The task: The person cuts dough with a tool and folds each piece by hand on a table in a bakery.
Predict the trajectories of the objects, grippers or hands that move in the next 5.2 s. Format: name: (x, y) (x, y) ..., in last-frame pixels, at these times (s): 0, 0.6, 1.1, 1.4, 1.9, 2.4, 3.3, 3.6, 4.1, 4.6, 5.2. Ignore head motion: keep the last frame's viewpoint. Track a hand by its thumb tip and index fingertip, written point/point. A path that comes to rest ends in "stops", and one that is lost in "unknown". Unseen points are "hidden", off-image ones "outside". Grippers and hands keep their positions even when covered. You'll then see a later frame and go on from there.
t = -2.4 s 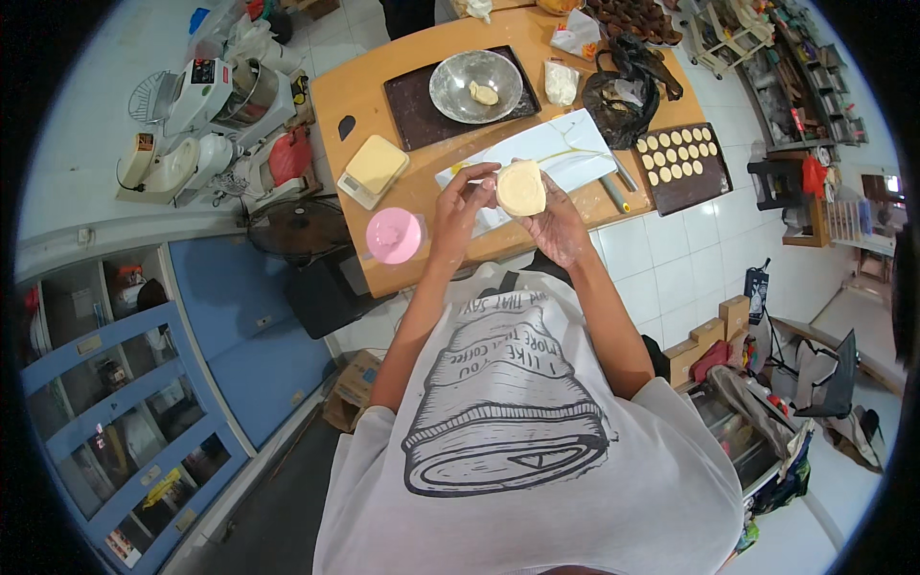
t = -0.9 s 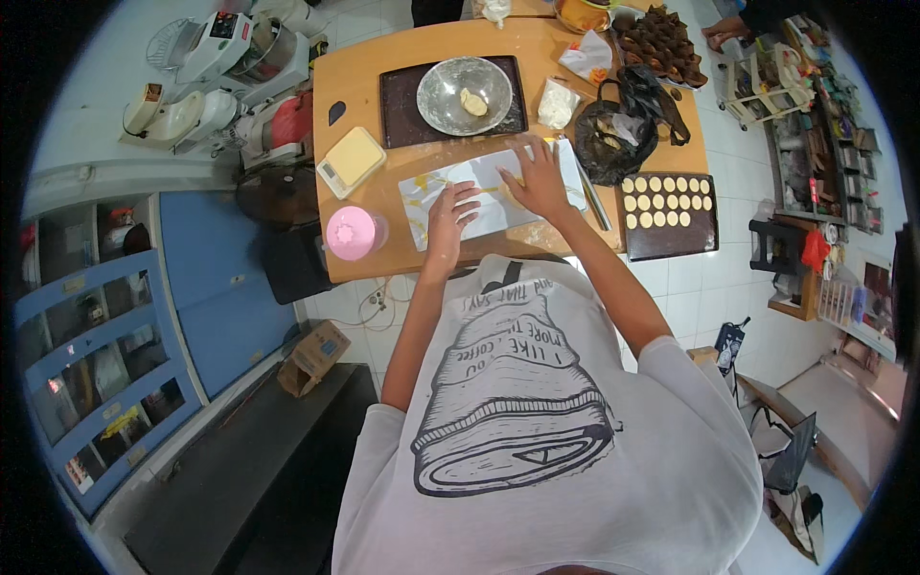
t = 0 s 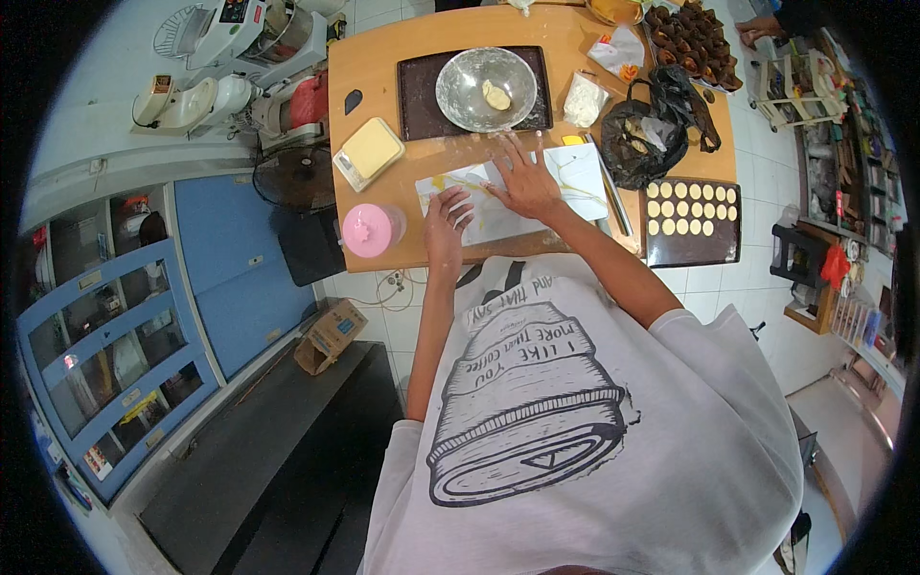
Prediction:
clear fluted round dough cutter: hidden (539, 193) (542, 189) (536, 183) (541, 209) (543, 211) (545, 190) (547, 192) (566, 187) (593, 179) (603, 185)
scalloped dough round: hidden (536, 196) (537, 191) (532, 182) (540, 207) (542, 210) (533, 191) (535, 195) (557, 188) (588, 177) (598, 184)
left hand: (431, 196)/(457, 190) (433, 195)/(463, 191) (446, 191)/(474, 187) (461, 192)/(480, 185) (508, 198)/(513, 180) (502, 195)/(520, 186) (512, 184)/(520, 181) (518, 189)/(522, 190) (518, 187)/(525, 184) (515, 178)/(523, 177) (519, 172)/(513, 170)
right hand: (486, 185)/(492, 150) (545, 183)/(545, 161) (544, 205)/(538, 182) (548, 185)/(536, 172) (562, 203)/(529, 178) (562, 205)/(541, 182) (543, 207)/(548, 174) (545, 213)/(553, 179) (560, 207)/(571, 174) (611, 181)/(602, 167) (615, 188)/(614, 174)

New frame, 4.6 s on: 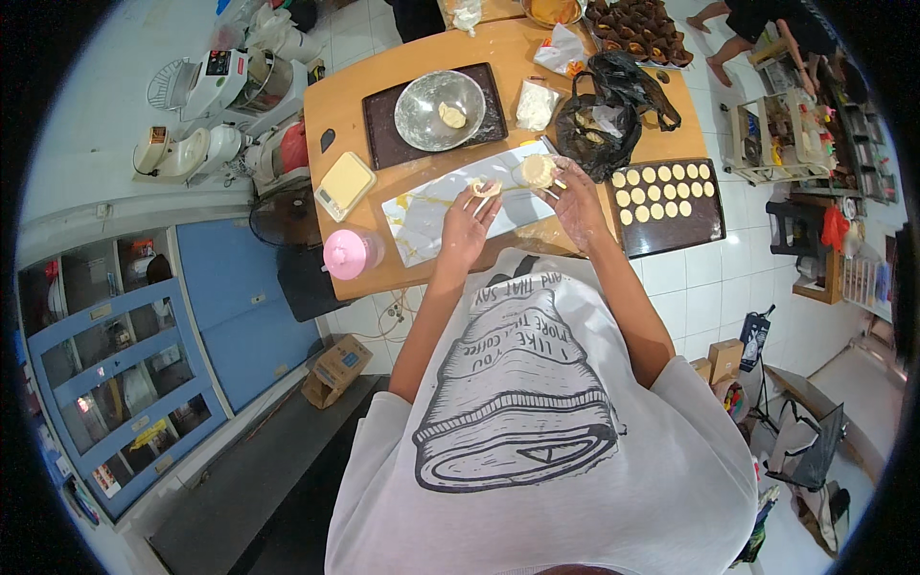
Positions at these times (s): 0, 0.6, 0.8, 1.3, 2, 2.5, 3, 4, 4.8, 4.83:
clear fluted round dough cutter: (540, 172) (554, 177) (549, 180) (576, 189) (593, 190) (574, 173) (529, 190) hidden (528, 191) (528, 191)
scalloped dough round: (535, 171) (547, 177) (538, 182) (562, 190) (570, 194) (518, 209) (440, 241) (531, 228) (710, 208) (711, 211)
left hand: (469, 186)/(480, 186) (479, 182)/(475, 182) (482, 179)/(478, 176) (527, 146)/(572, 142) (533, 153)/(578, 139) (455, 182)/(503, 150) (381, 226)/(423, 186) (498, 173)/(547, 174) (640, 195)/(647, 201) (642, 198)/(648, 203)
right hand: (557, 171)/(549, 160) (564, 177)/(563, 164) (546, 197)/(555, 171) (570, 211)/(570, 191) (588, 213)/(591, 191) (580, 179)/(569, 170) (529, 203)/(528, 175) (530, 236)/(531, 218) (713, 210)/(707, 203) (714, 213)/(708, 206)

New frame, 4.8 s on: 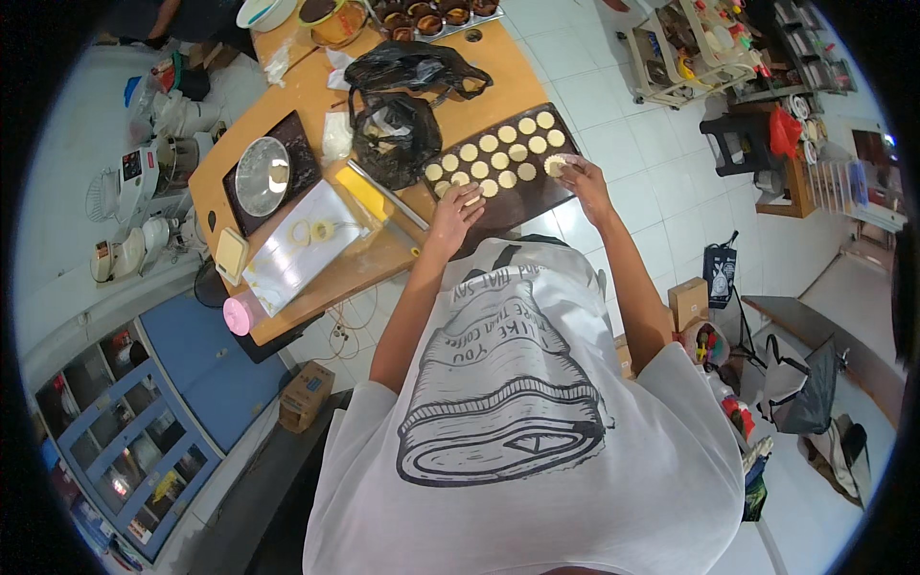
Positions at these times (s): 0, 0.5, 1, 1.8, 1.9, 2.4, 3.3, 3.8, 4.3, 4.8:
dough scrap: (302, 233) (302, 233) (302, 233) (302, 233) (302, 233) (302, 233) (313, 227) (290, 251) stops
left hand: (456, 184)/(473, 184) (464, 197)/(478, 199) (467, 210)/(482, 211) (459, 207)/(473, 204) (450, 204)/(465, 199) (343, 249)/(356, 238) (319, 232)/(314, 224) (291, 246)/(292, 234) (296, 251)/(296, 244) (299, 258)/(301, 253)
right hand: (562, 165)/(557, 158) (551, 169)/(551, 162) (549, 168)/(548, 157) (546, 176)/(553, 157) (540, 179)/(549, 162) (408, 201)/(403, 186) (345, 237)/(342, 223) (307, 245)/(303, 232) (307, 240)/(305, 236) (315, 249)/(310, 243)

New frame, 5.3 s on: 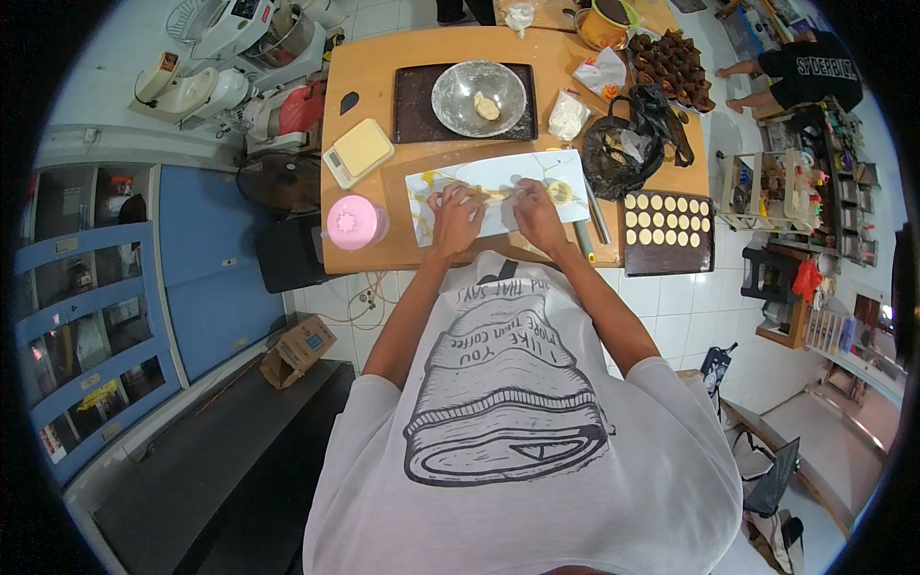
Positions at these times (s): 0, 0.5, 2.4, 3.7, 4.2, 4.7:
metal rolling pin: (597, 213) (597, 213) (597, 213) (583, 189) (576, 184) (563, 181)
left hand: (482, 209)/(486, 196) (486, 197)/(487, 189) (488, 198)/(487, 189) (512, 215)/(510, 204) (515, 258)/(514, 248) (456, 173)/(460, 172)
right hand: (518, 209)/(514, 195) (513, 202)/(515, 190) (507, 198)/(507, 187) (595, 223)/(605, 205) (585, 220)/(593, 215) (573, 224)/(578, 227)

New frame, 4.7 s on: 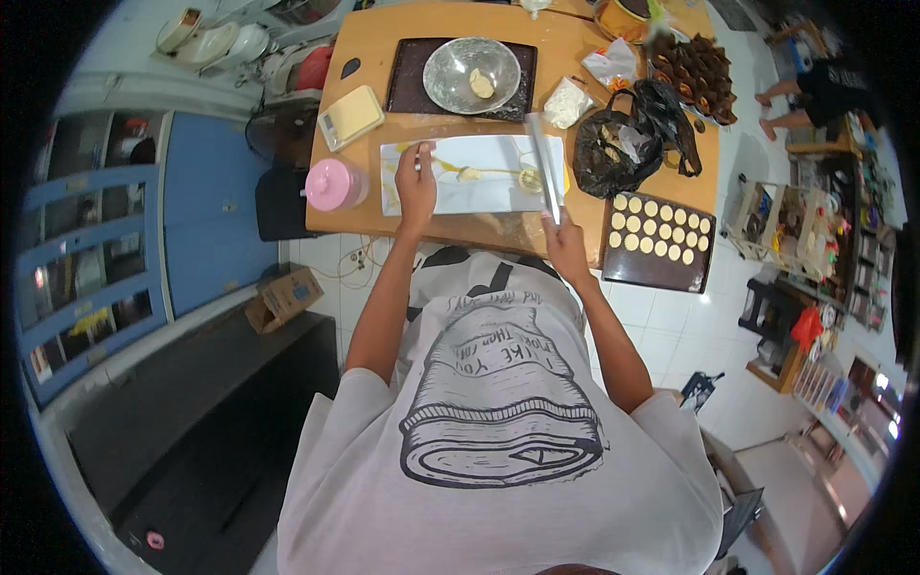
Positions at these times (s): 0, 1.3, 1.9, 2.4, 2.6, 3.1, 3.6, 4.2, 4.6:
metal rolling pin: (545, 170) (478, 192) (484, 192) (487, 193) (487, 193) (479, 183) (476, 189) stops
left hand: (428, 148)/(434, 147) (506, 133)/(503, 125) (524, 133)/(514, 130) (534, 126)/(524, 127) (535, 126)/(525, 126) (514, 133)/(509, 124) (489, 132)/(491, 126) (466, 144)/(470, 130) (461, 149)/(465, 130)
right hand: (545, 215)/(553, 219) (477, 226)/(491, 238) (493, 218)/(488, 248) (500, 219)/(490, 246) (499, 217)/(488, 243) (479, 222)/(487, 239) (487, 236)/(499, 231) (495, 237)/(511, 224) (496, 235)/(511, 225)

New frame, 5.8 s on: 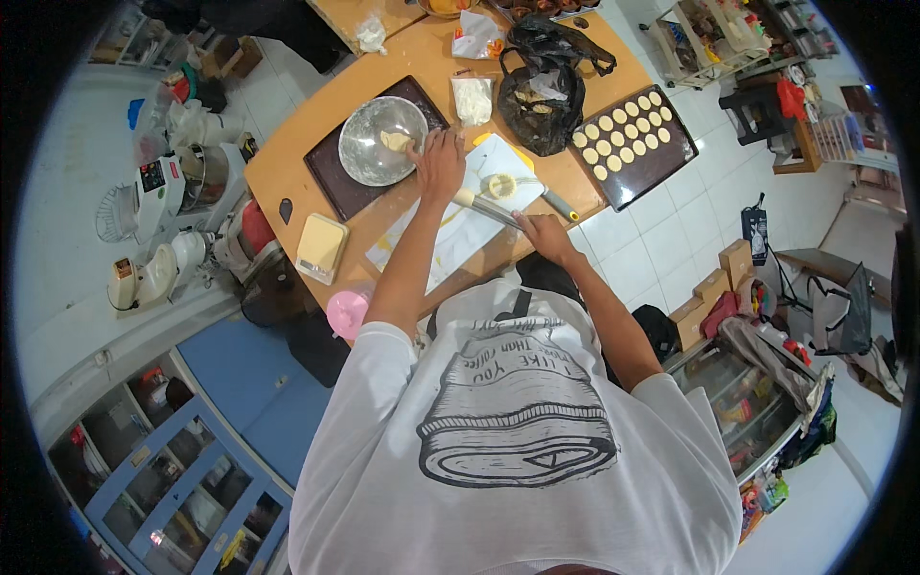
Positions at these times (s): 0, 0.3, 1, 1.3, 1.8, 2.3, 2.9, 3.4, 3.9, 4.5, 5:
dough scrap: (464, 197) (454, 212) (450, 214) (452, 211) (469, 207) (446, 222) (460, 210) (457, 213) (468, 214) (461, 210) (453, 221)
metal rolling pin: (474, 203) (465, 216) (470, 212) (473, 203) (499, 216) (503, 215) (495, 221) (514, 205) (506, 212) (503, 205) (489, 215)
left hand: (461, 138)/(455, 131) (447, 168)/(441, 157) (464, 219)/(455, 203) (453, 221)/(444, 213) (450, 218)/(448, 210) (453, 220)/(445, 206) (460, 212)/(459, 210) (444, 218)/(438, 212) (470, 215)/(464, 211) (456, 215)/(454, 201) (444, 221)/(440, 216)
right hand: (515, 219)/(529, 232) (506, 240)/(524, 233) (503, 248)/(518, 247) (508, 242)/(513, 257) (525, 237)/(529, 265) (529, 230)/(533, 259) (527, 234)/(535, 265) (540, 224)/(545, 255) (533, 230)/(539, 262) (527, 240)/(539, 267) (517, 251)/(531, 263)

